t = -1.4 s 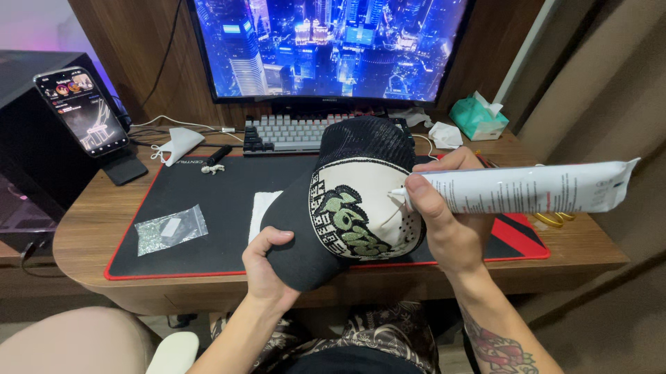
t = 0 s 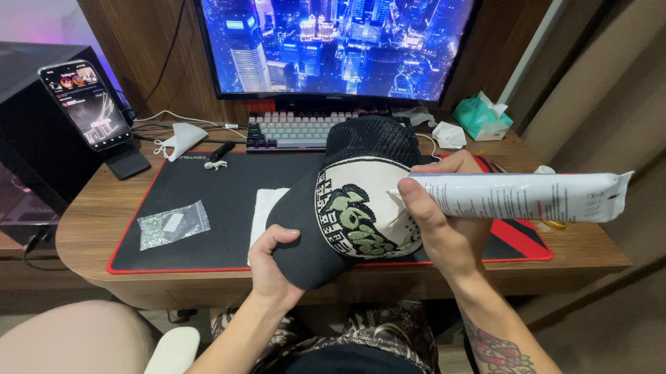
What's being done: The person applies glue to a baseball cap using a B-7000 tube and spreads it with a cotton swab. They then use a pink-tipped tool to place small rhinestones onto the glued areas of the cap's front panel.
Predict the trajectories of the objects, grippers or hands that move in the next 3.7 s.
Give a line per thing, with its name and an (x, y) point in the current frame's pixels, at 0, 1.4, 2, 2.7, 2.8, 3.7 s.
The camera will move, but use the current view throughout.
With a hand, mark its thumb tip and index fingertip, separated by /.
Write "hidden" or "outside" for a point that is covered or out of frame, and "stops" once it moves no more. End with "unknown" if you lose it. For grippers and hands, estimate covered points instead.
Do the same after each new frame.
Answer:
white glue tube: (512, 195) (527, 182) (531, 179) (521, 183) (519, 183) (517, 168)
left hand: (294, 235)/(306, 218) (297, 237)/(309, 222) (294, 234)/(306, 217) (297, 236)/(309, 222) (297, 236)/(309, 221) (307, 237)/(315, 232)
right hand: (406, 180)/(422, 179) (424, 169)/(438, 170) (426, 170)/(439, 170) (420, 169)/(434, 171) (419, 170)/(432, 171) (416, 173)/(428, 171)

